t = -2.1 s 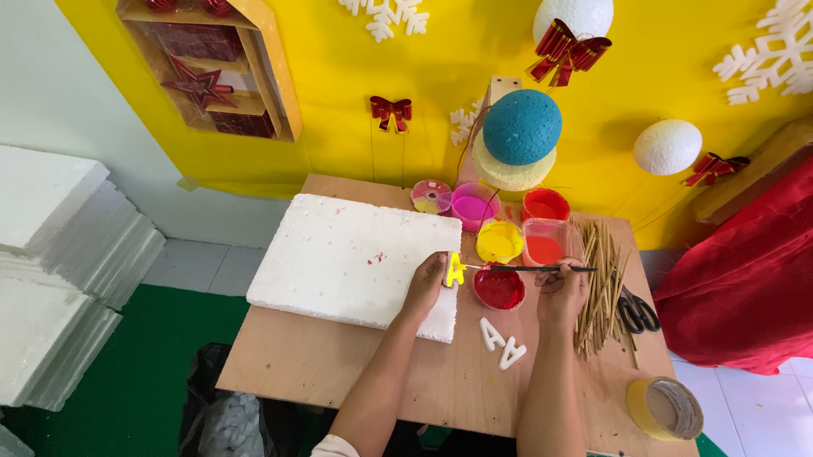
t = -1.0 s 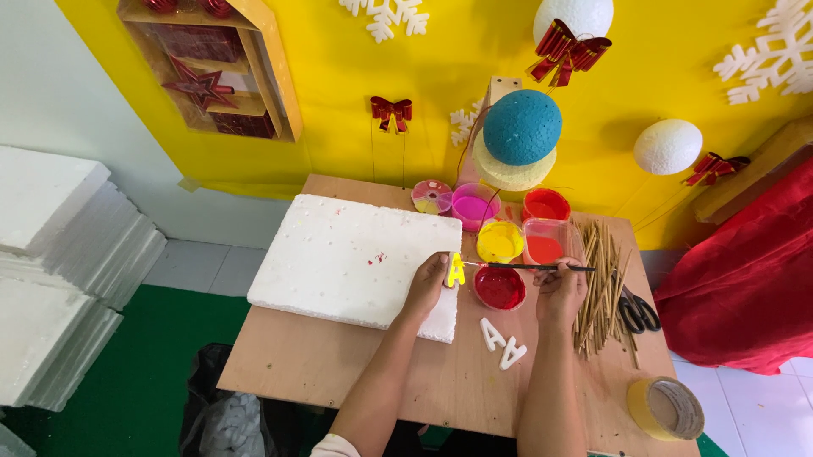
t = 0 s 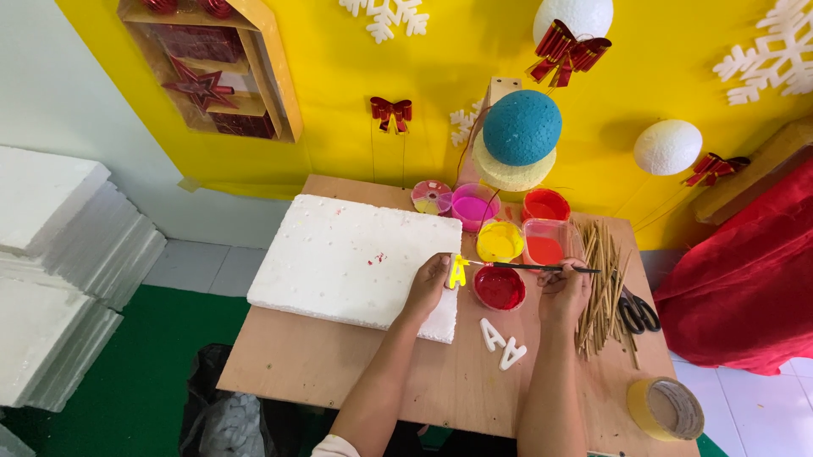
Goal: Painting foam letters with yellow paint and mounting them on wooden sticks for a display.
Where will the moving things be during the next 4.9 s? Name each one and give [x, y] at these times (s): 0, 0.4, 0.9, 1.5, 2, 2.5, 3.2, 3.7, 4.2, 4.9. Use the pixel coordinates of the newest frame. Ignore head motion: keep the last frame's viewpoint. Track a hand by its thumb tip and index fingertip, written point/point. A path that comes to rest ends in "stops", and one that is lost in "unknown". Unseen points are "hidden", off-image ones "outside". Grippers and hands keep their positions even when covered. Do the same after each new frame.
black-handled paintbrush: [530, 267] [534, 266] [530, 266] [537, 269] [541, 269] [559, 267] [564, 271] [561, 264] [553, 242] [513, 246]
right hand: [568, 266]/[567, 263] [573, 268]/[573, 264] [569, 266]/[568, 262] [577, 268]/[577, 265] [580, 270]/[578, 266] [597, 273]/[596, 272] [603, 277]/[600, 275] [598, 274]/[598, 272] [564, 262]/[566, 252] [514, 268]/[512, 254]

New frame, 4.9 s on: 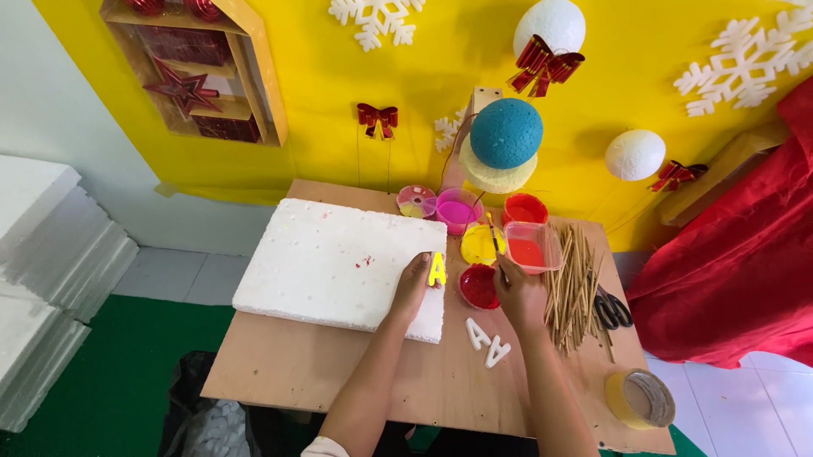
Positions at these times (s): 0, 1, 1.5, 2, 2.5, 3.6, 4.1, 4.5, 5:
right hand: [498, 269]/[495, 256] [493, 272]/[492, 262] [496, 273]/[488, 265] [502, 277]/[487, 264] [497, 273]/[487, 266] [492, 270]/[485, 265] [523, 272]/[513, 254] [578, 293]/[579, 287] [561, 296]/[566, 294]

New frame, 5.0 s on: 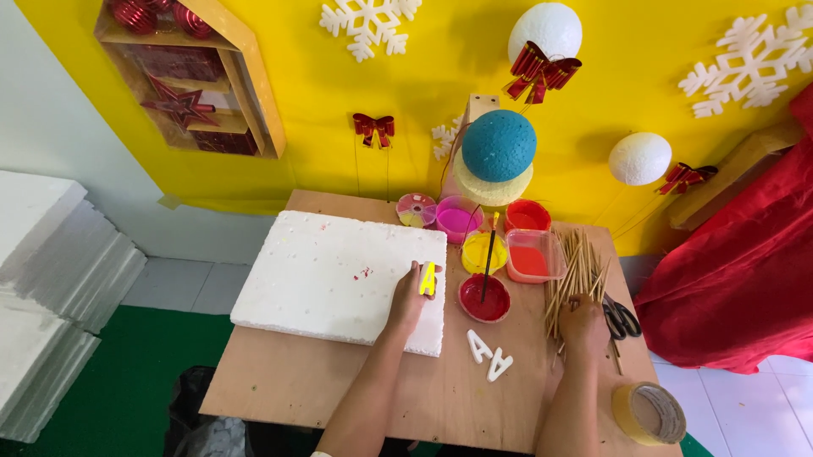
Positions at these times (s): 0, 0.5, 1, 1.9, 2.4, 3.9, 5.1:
yellow-painted foam letter A: [428, 279] [426, 279] [423, 280] [427, 279] [427, 272] [397, 262] [362, 254]
thin wooden stick: hidden hidden hidden hidden hidden [655, 265] [375, 333]
left hand: [414, 261]/[436, 266] [411, 262]/[435, 270] [410, 262]/[432, 267] [412, 264]/[430, 265] [414, 259]/[427, 259] [383, 260]/[396, 254] [348, 260]/[367, 254]
right hand: [565, 306]/[571, 303] [561, 308]/[569, 304] [565, 308]/[569, 305] [540, 303]/[559, 305] [551, 304]/[562, 305] [624, 303]/[626, 298] [410, 347]/[409, 339]

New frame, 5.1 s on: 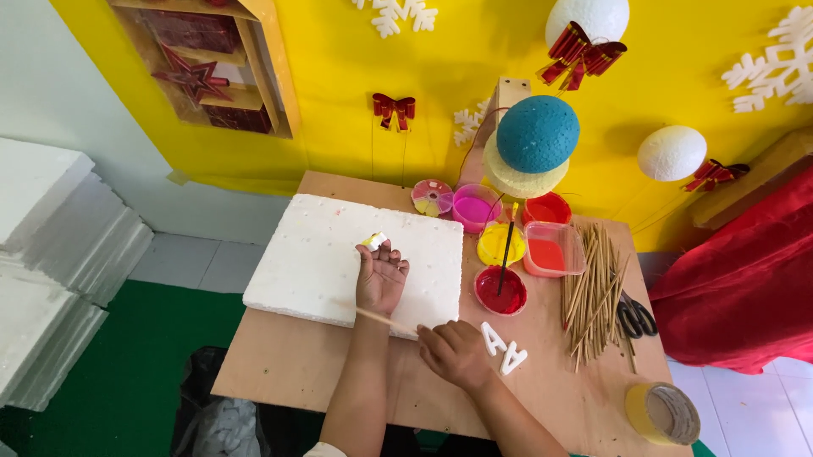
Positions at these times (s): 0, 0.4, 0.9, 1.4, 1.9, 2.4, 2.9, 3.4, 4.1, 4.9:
thin wooden stick: [387, 321] [401, 297] [403, 300] [412, 285] stops
right hand: [422, 337]/[422, 329] [431, 319]/[430, 313] [430, 322]/[426, 317] [442, 312]/[436, 308] stops

